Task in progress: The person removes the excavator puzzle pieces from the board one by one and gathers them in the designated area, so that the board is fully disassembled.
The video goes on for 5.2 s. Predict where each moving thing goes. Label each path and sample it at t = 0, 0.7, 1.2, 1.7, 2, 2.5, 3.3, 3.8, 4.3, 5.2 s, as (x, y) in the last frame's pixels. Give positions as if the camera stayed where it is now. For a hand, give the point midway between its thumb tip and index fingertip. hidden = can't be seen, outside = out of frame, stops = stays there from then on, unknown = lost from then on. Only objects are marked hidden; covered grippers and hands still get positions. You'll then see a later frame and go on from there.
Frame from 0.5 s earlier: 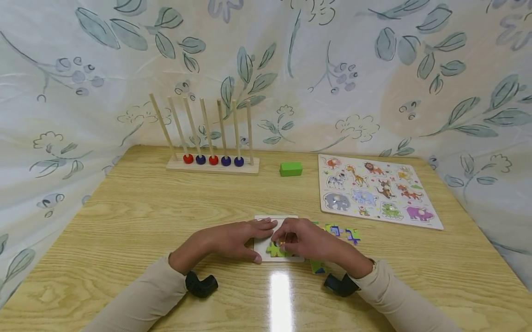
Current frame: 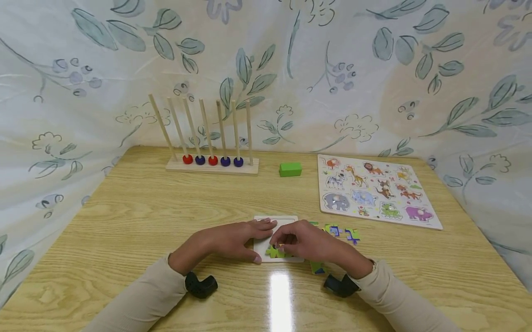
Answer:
green jigsaw piece with side tabs: (274, 251) (289, 250) (303, 253) (320, 256) (329, 260) (333, 264) (334, 269) stops
right hand: (277, 249) (292, 246) (306, 249) (323, 252) (333, 257) (336, 260) (335, 263) (332, 261) (312, 251) (293, 245)

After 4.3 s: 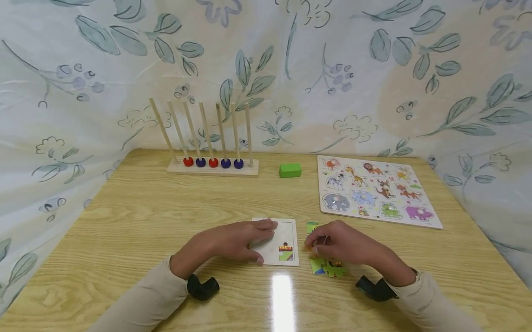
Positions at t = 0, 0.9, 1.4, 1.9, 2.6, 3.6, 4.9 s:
green corner jigsaw piece with orange stripe: (286, 253) (286, 253) (286, 254) (286, 254) (285, 255) (318, 252) (355, 272)
right hand: (312, 251) (292, 245) (291, 247) (289, 247) (286, 251) (320, 245) (355, 266)

